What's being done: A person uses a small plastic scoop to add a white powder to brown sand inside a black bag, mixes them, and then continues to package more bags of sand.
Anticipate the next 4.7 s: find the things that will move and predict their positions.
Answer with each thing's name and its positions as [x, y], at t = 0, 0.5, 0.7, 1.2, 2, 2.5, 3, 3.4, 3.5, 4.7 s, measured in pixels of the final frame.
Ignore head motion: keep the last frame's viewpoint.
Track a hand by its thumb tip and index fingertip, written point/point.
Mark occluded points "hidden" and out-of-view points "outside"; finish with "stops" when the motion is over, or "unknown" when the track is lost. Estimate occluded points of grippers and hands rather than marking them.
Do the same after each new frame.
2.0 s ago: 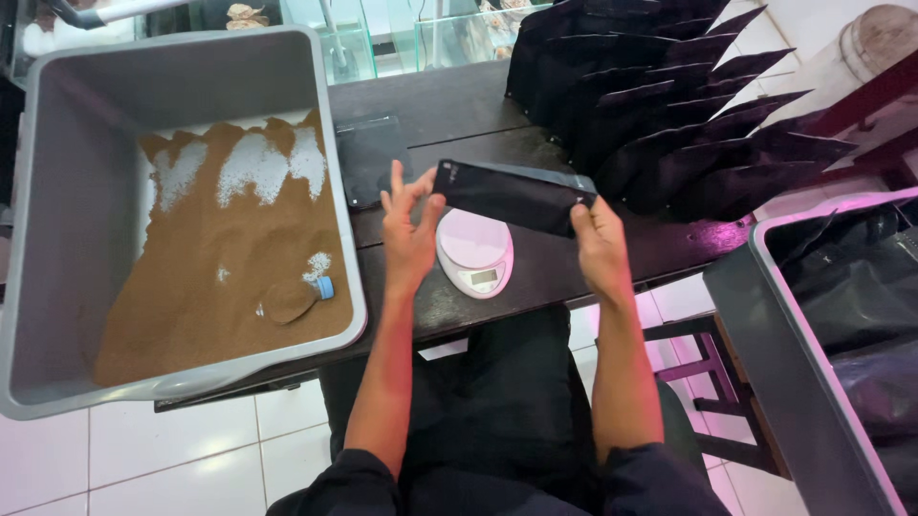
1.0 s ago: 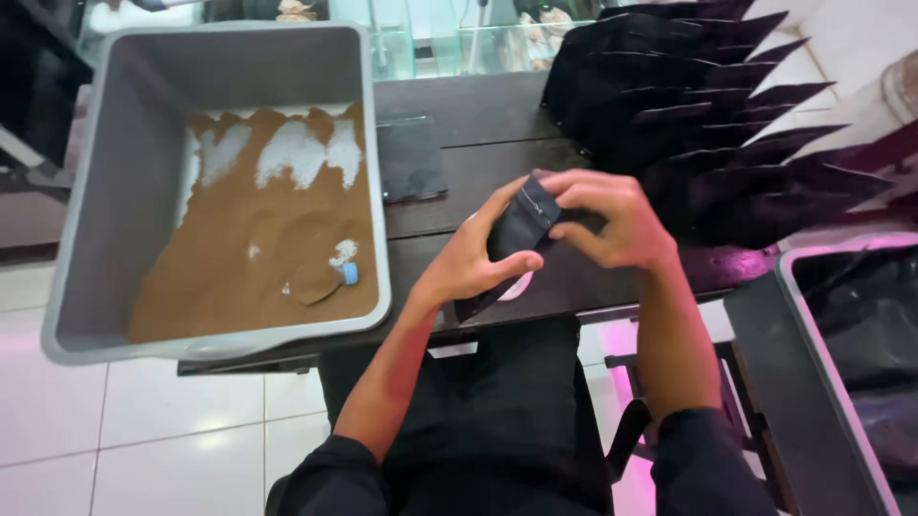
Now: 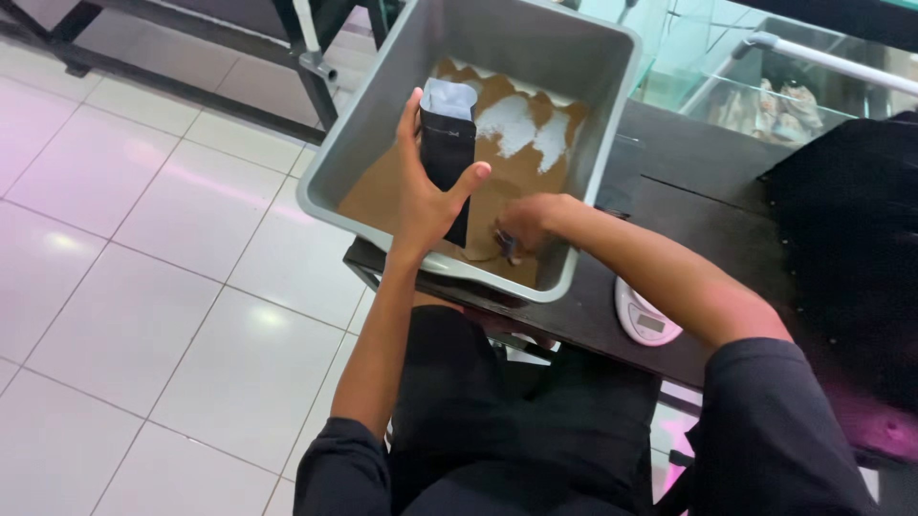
black stand-up pouch: [448, 155] [443, 160] [458, 170] [450, 164] [423, 151] [454, 164] stops
clear plastic scoop with blue cap: [491, 244] [520, 164] [545, 116] [480, 108] [464, 200] [514, 94] [499, 75] hidden hidden [473, 104]
left hand: [486, 163]/[416, 93] [482, 175]/[415, 101] [486, 198]/[443, 114] [476, 189]/[436, 109] [458, 167]/[388, 100] [476, 193]/[438, 117] [471, 188]/[428, 115] [467, 193]/[417, 124] [465, 187]/[416, 118] [472, 195]/[436, 113]
right hand: [517, 263]/[508, 249] [553, 187]/[549, 166] [579, 143]/[577, 119] [537, 138]/[518, 101] [477, 232]/[474, 213] [554, 125]/[552, 86] [529, 113]/[520, 73] [448, 181]/[430, 154] [443, 183]/[426, 158] [511, 144]/[495, 117]

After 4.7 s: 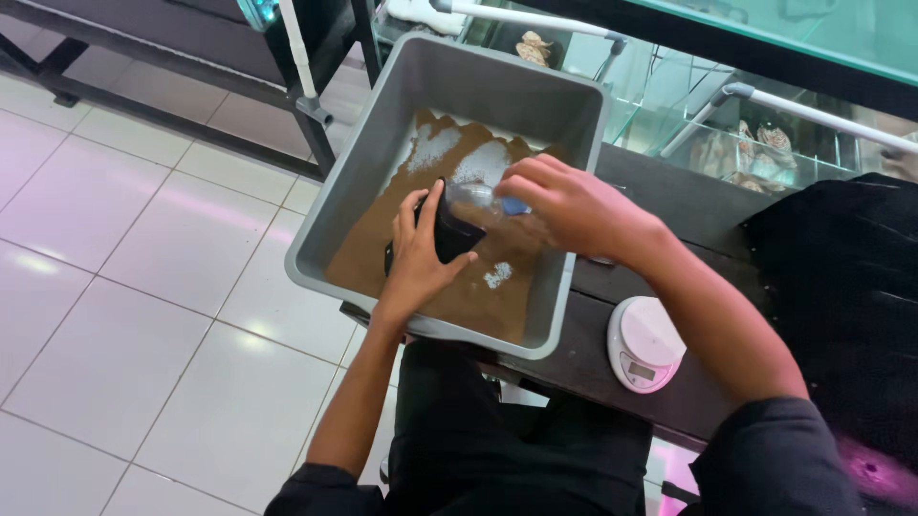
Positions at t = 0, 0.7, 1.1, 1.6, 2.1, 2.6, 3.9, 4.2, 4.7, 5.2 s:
clear plastic scoop with blue cap: [483, 201] [468, 279] [499, 237] [494, 189] [506, 165] [488, 249] [490, 170] [507, 185] [480, 266] [508, 182]
left hand: [475, 259]/[440, 181] [463, 244]/[424, 176] [461, 242]/[422, 173] [472, 260]/[447, 185] [471, 255]/[441, 183] [467, 249]/[433, 179] [468, 252]/[436, 184] [464, 248]/[426, 180] [462, 243]/[424, 176] [470, 254]/[442, 184]
right hand: [516, 219]/[500, 195] [491, 289]/[471, 276] [523, 250]/[510, 228] [532, 200]/[518, 173] [556, 169]/[535, 160] [508, 239]/[505, 248] [526, 193]/[508, 164] [541, 192]/[519, 174] [503, 287]/[490, 261] [542, 193]/[530, 159]

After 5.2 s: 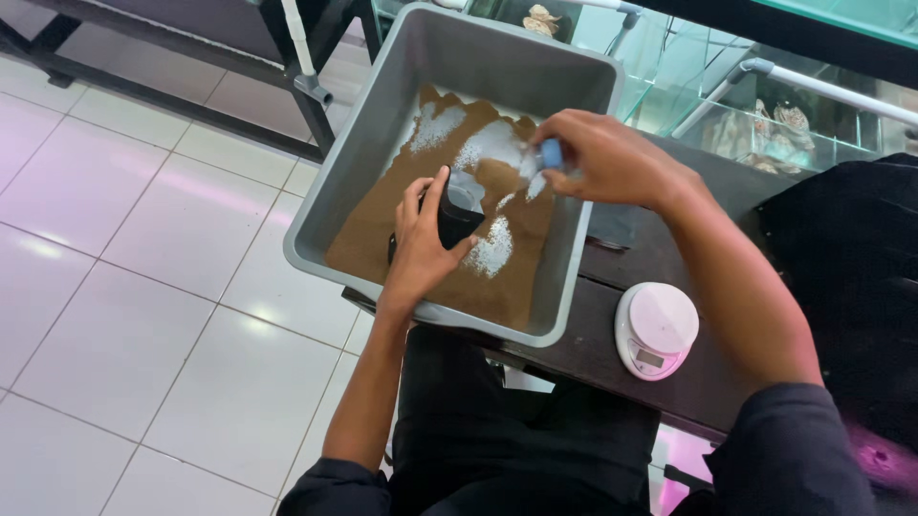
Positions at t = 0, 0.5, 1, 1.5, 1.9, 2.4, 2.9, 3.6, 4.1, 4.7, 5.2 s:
black stand-up pouch: [458, 215] [450, 210] [434, 201] [442, 208] [454, 226] [447, 213] [433, 209] [451, 228] stops
clear plastic scoop with blue cap: [514, 168] [507, 140] [467, 275] [513, 188] [479, 176] [498, 164] [482, 254] [479, 186] [527, 202] [511, 248] [512, 163]
left hand: [474, 242]/[445, 169] [466, 231]/[431, 166] [454, 217]/[409, 154] [458, 229]/[417, 161] [469, 241]/[435, 168] [465, 234]/[422, 165] [452, 228]/[397, 163] [467, 244]/[425, 168] [467, 244]/[424, 168] [465, 239]/[422, 166] [471, 248]/[430, 172]
right hand: [549, 179]/[537, 143] [555, 137]/[527, 123] [484, 288]/[467, 274] [549, 194]/[538, 168] [514, 187]/[496, 154] [531, 180]/[514, 153] [496, 272]/[487, 253] [521, 194]/[495, 170] [560, 204]/[538, 189] [540, 263]/[522, 242] [554, 178]/[537, 139]

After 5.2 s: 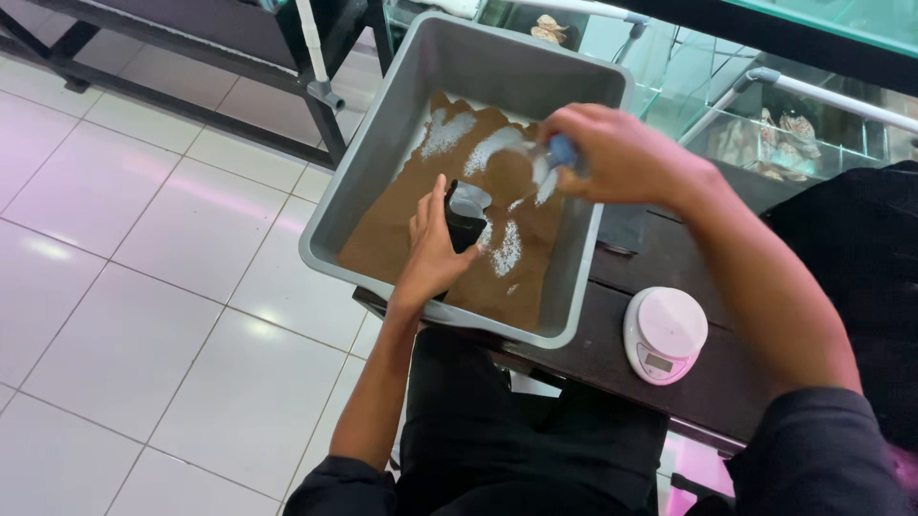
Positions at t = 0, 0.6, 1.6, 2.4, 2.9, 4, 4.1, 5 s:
black stand-up pouch: [463, 224] [460, 221] [461, 225] [459, 222] [500, 214] [657, 204] [704, 221] [771, 370]
clear plastic scoop with blue cap: [522, 166] [516, 198] [503, 171] [530, 244] stops
left hand: [479, 250]/[441, 175] [476, 244]/[433, 170] [477, 246]/[436, 173] [483, 246]/[436, 172] [432, 200]/[438, 177] [610, 211]/[619, 210] [661, 228]/[669, 225] [761, 351]/[772, 350]
right hand: [563, 182]/[546, 143] [539, 197]/[527, 185] [540, 183]/[521, 148] [476, 237]/[471, 207] [516, 201]/[517, 197] [669, 250]/[715, 215] [714, 263]/[762, 237] [770, 394]/[807, 387]

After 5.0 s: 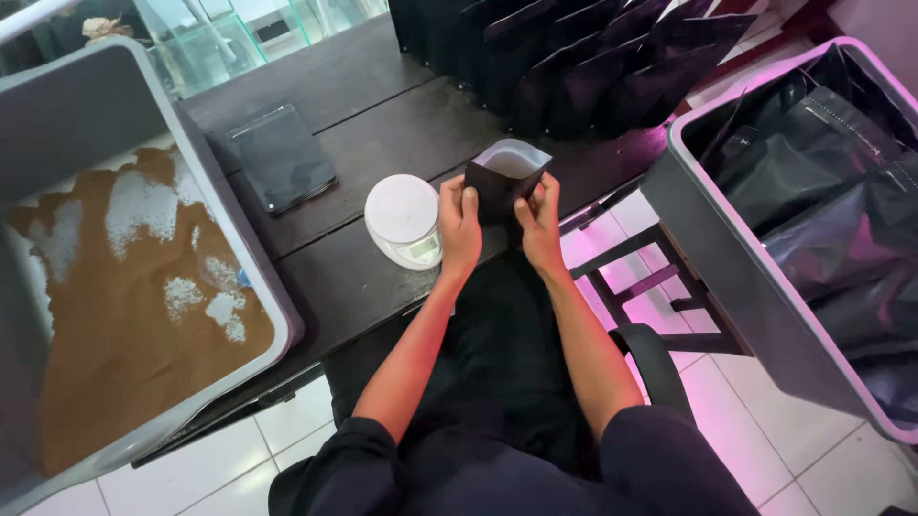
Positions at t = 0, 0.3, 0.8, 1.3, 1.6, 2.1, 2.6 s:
black stand-up pouch: [503, 182] [499, 191] [503, 196] [499, 189] [429, 171] [407, 192] [406, 192]
left hand: [466, 187]/[473, 177] [477, 210]/[472, 181] [478, 214]/[463, 185] [463, 199]/[462, 190] [389, 197]/[387, 188] [364, 221]/[357, 205] [326, 240]/[333, 229]
right hand: [519, 200]/[533, 171] [500, 245]/[515, 192] [502, 233]/[520, 187] [529, 185]/[527, 186] [456, 176]/[458, 177] [445, 191]/[440, 185] [470, 192]/[462, 185]

